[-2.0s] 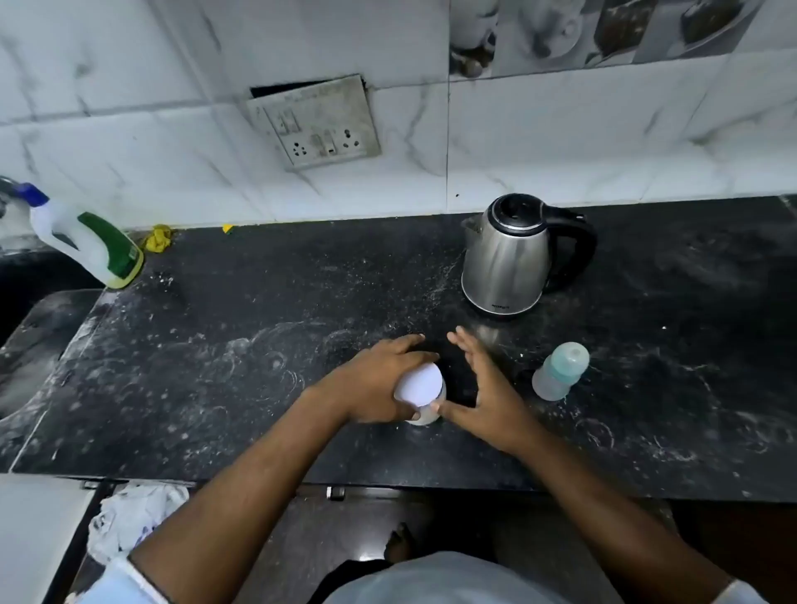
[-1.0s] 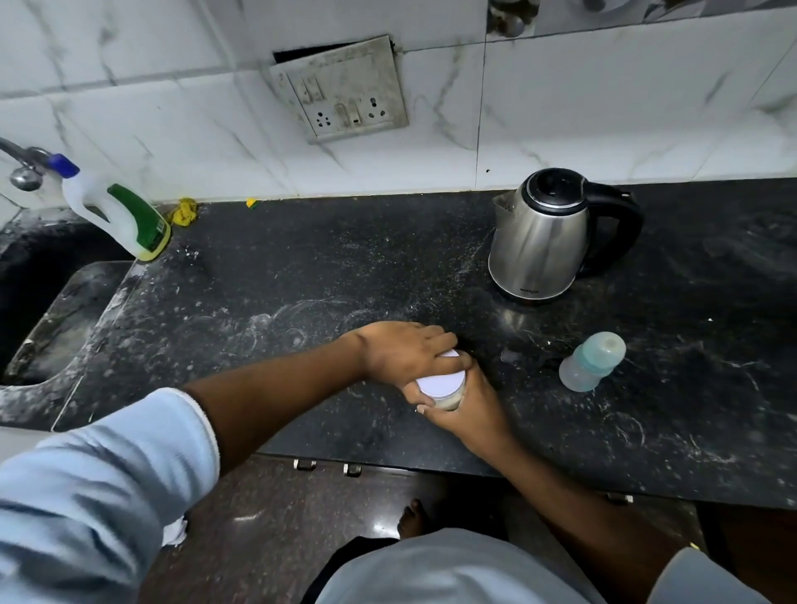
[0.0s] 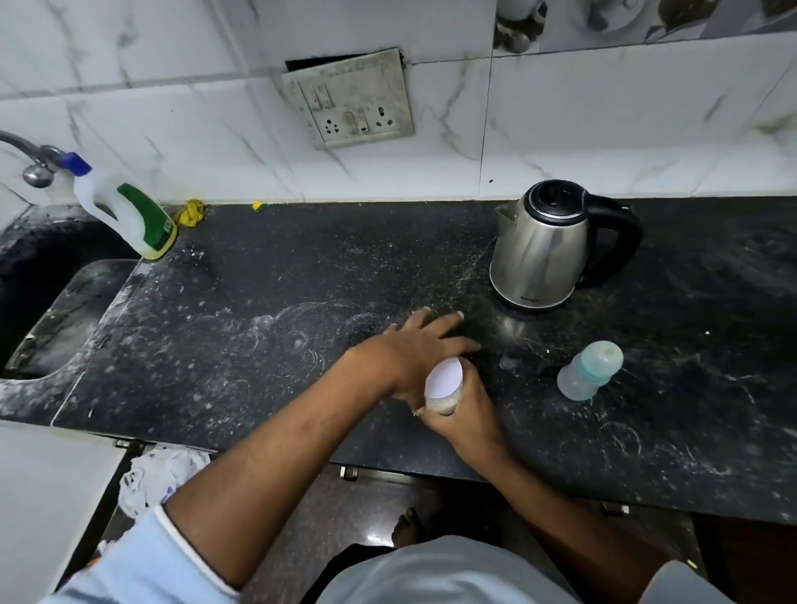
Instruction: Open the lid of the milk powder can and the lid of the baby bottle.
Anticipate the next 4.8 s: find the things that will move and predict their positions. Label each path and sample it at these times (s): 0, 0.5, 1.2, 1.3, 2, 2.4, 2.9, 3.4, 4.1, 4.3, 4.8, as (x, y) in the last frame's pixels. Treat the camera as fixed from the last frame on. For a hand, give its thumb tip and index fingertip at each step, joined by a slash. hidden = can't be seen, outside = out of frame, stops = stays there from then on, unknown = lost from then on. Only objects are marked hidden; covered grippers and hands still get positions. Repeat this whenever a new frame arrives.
lavender jar lid: (443, 377) (453, 372) (374, 361) (370, 377) (374, 389) stops
milk powder jar: (443, 401) (438, 404) (435, 383) stops
clear baby bottle: (580, 379) (580, 379) (580, 379) (580, 379) (580, 379) (580, 379) (575, 394) (565, 400) (566, 402) (572, 402) (572, 400)
clear bottle cap: (603, 359) (603, 359) (603, 359) (603, 359) (603, 359) (603, 359) (594, 376) (588, 389) (589, 393) (619, 362) (633, 366)
teal nipple ring: (593, 370) (593, 370) (593, 370) (593, 370) (593, 370) (593, 370) hidden hidden (572, 396) (585, 390) (584, 388)
left hand: (413, 409)/(466, 346) (463, 412)/(442, 338) (390, 395)/(373, 339) (387, 413)/(368, 341) (380, 422)/(351, 327) (534, 396)/(522, 352) (601, 408)/(587, 369) (587, 408)/(573, 377) (590, 413)/(574, 379) (597, 415)/(581, 376) (597, 416)/(581, 375)
right hand: (411, 412)/(451, 365) (412, 414)/(448, 363) (411, 419)/(455, 356) (413, 421)/(461, 352) (430, 420)/(463, 352) (638, 343)/(643, 325) (577, 396)/(578, 359) (591, 412)/(566, 370) (598, 404)/(567, 375) (617, 373)/(606, 347) (629, 389)/(642, 379)

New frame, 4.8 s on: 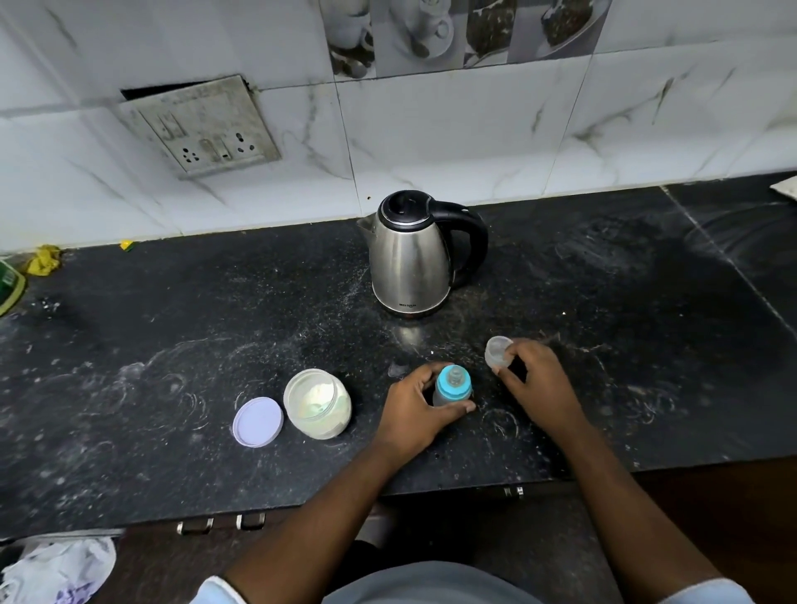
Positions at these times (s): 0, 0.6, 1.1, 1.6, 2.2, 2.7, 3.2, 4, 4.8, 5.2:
clear baby bottle: (448, 395) (446, 396) (434, 395) (435, 395) (432, 389) (433, 394) stops
teal nipple ring: (453, 381) (453, 381) (443, 377) (443, 379) (442, 368) (447, 387) (447, 389) (442, 380) (517, 371) (513, 380)
left hand: (469, 406)/(452, 369) (470, 407)/(454, 368) (458, 411)/(451, 387) (461, 412)/(453, 386) (465, 398)/(453, 393) (457, 419)/(461, 395) (463, 412)/(460, 380) (464, 407)/(457, 381) (459, 410)/(450, 378) (458, 417)/(442, 377)
right hand: (501, 375)/(508, 363) (494, 367)/(499, 343) (432, 382)/(450, 369) (458, 382)/(467, 397) (421, 364)/(447, 353) (440, 399)/(435, 379) (452, 403)/(422, 379) (433, 398)/(436, 360) (516, 387)/(523, 368) (510, 396)/(513, 378)

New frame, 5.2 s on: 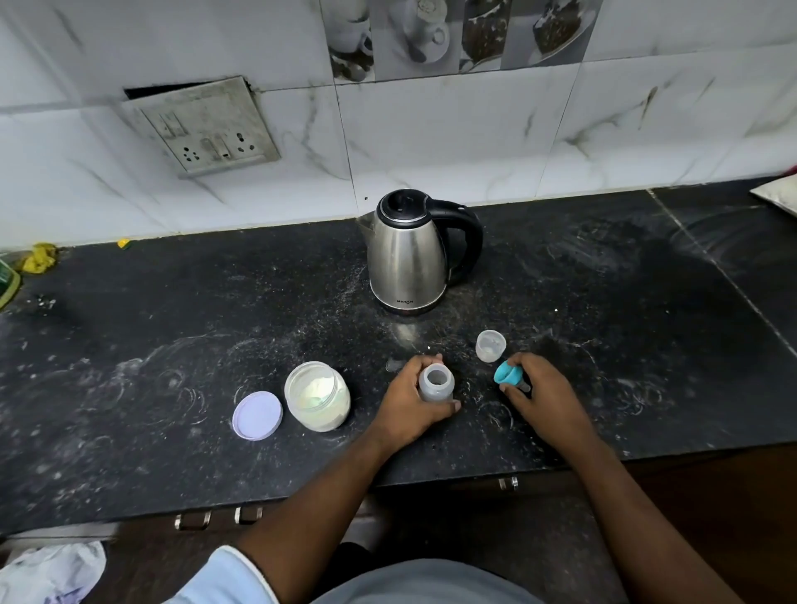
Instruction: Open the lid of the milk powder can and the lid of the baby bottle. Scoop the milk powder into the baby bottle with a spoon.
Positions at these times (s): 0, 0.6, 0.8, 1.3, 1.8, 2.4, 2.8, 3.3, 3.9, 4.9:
clear baby bottle: (436, 384) (430, 386) (427, 388) (403, 385) stops
mint green scoop: (321, 401) (321, 401) (321, 401) (321, 401) (321, 401) hidden hidden hidden (318, 385) (354, 355)
left hand: (455, 409)/(439, 370) (453, 411)/(433, 360) (453, 415)/(428, 354) (410, 418)/(380, 361) (330, 419)/(282, 371) (340, 420)/(303, 374) (342, 417)/(303, 368) (344, 419)/(306, 371) (338, 419)/(302, 375) (343, 420)/(293, 367)
right hand: (506, 388)/(508, 371) (502, 387)/(505, 360) (498, 377)/(500, 350) (415, 352)/(403, 338) (320, 372)/(317, 375) (328, 373)/(323, 369) (329, 383)/(322, 373) (318, 384)/(319, 392) (323, 378)/(324, 382) (376, 347)/(368, 352)

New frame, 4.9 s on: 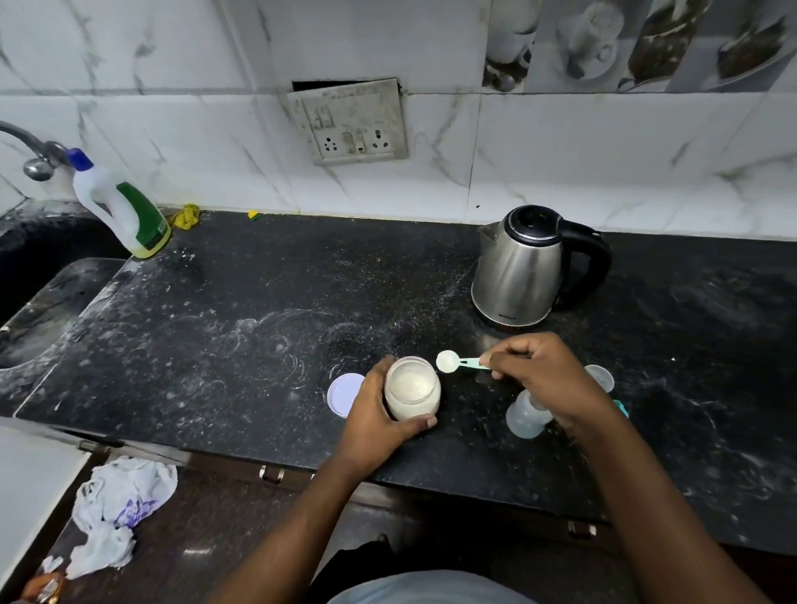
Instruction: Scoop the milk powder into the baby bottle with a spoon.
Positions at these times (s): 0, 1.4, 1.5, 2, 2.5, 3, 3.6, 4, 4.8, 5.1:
mint green scoop: (462, 362) (556, 401) (554, 402) (554, 403) (556, 404) (556, 406) (554, 403) (553, 400) (413, 371) (404, 386)
left hand: (435, 422)/(394, 359) (548, 426)/(530, 386) (549, 426)/(529, 386) (548, 427)/(529, 386) (548, 427)/(531, 386) (547, 428)/(531, 386) (547, 429)/(530, 389) (546, 428)/(530, 387) (492, 442)/(468, 403) (457, 453)/(429, 419)
right hand: (488, 359)/(480, 363) (581, 416)/(578, 406) (578, 416)/(576, 405) (578, 416)/(575, 405) (580, 415)/(577, 403) (580, 417)/(578, 405) (578, 416)/(574, 406) (579, 413)/(575, 405) (427, 355)/(419, 358) (415, 365)/(412, 371)

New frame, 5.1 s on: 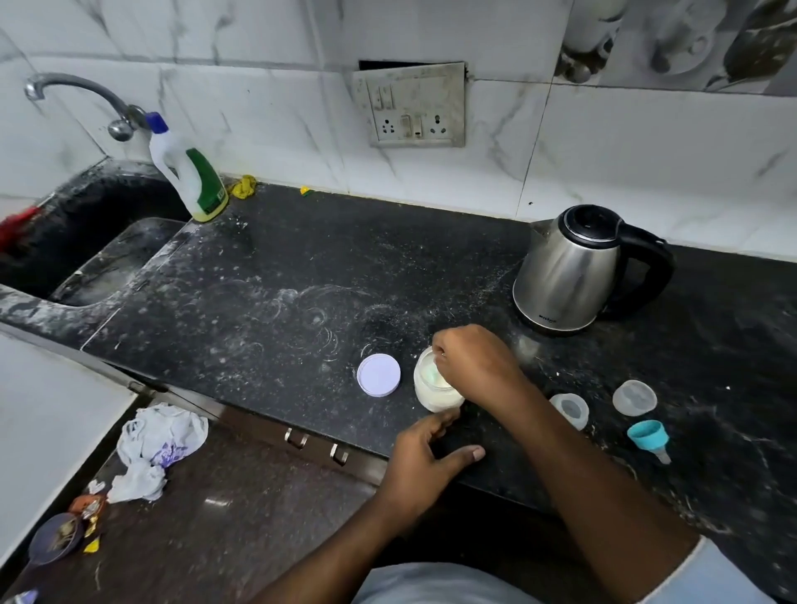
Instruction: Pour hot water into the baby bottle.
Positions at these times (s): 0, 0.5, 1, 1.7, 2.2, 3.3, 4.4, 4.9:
clear baby bottle: (569, 412) (569, 412) (569, 412) (564, 385) (586, 388) (590, 388) (587, 390) (579, 389)
steel electric kettle: (572, 271) (572, 271) (564, 273) (650, 262) (777, 337) (788, 341) (787, 327) (790, 322)
left hand: (482, 446)/(457, 409) (548, 448)/(516, 389) (582, 445)/(558, 377) (577, 412)/(565, 364) (602, 422)/(592, 362) (613, 421)/(599, 360) (608, 419)/(598, 361) (599, 418)/(589, 362)
right hand: (450, 353)/(446, 359) (624, 288)/(615, 286) (691, 223)/(660, 271) outside/(787, 202) outside outside outside outside

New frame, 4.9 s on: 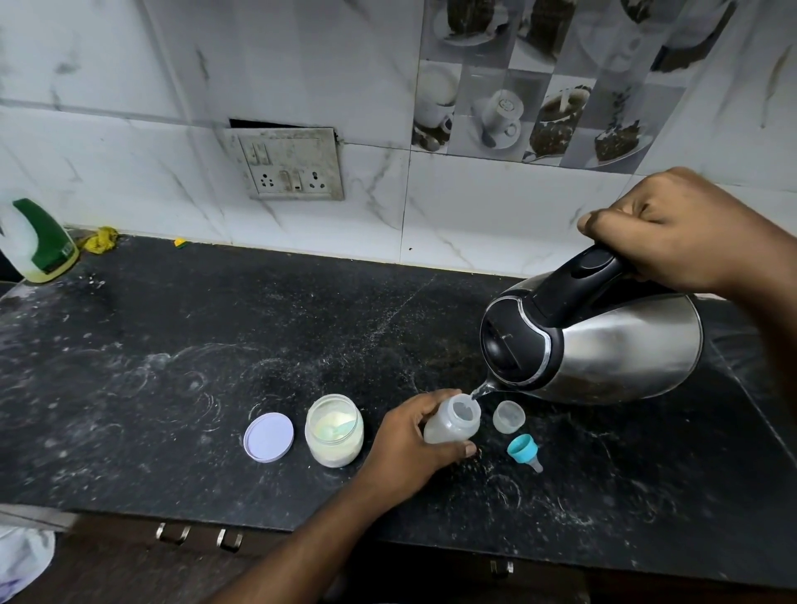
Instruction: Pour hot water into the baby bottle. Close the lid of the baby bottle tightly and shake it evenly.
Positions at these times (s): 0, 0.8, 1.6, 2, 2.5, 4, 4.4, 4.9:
clear baby bottle: (452, 421) (451, 425) (457, 421) (457, 419) (454, 441) (454, 434) (450, 438) (460, 442)
teal nipple ring: (523, 450) (523, 450) (523, 450) (523, 450) (523, 450) (523, 450) (523, 448) (500, 437)
steel electric kettle: (588, 341) (589, 351) (581, 357) (575, 362) (502, 306) (440, 311) stops
left hand: (473, 445)/(460, 393) (473, 450)/(456, 398) (478, 445)/(460, 394) (474, 443)/(459, 394) (474, 466)/(458, 419) (473, 458)/(458, 415) (464, 461)/(455, 418) (480, 463)/(465, 422)
right hand: (586, 219)/(653, 251) (585, 231)/(656, 251) (580, 247)/(643, 274) (618, 245)/(646, 291) (603, 268)/(587, 282) (543, 412)/(547, 395) (509, 458)/(530, 437) (491, 462)/(496, 420)

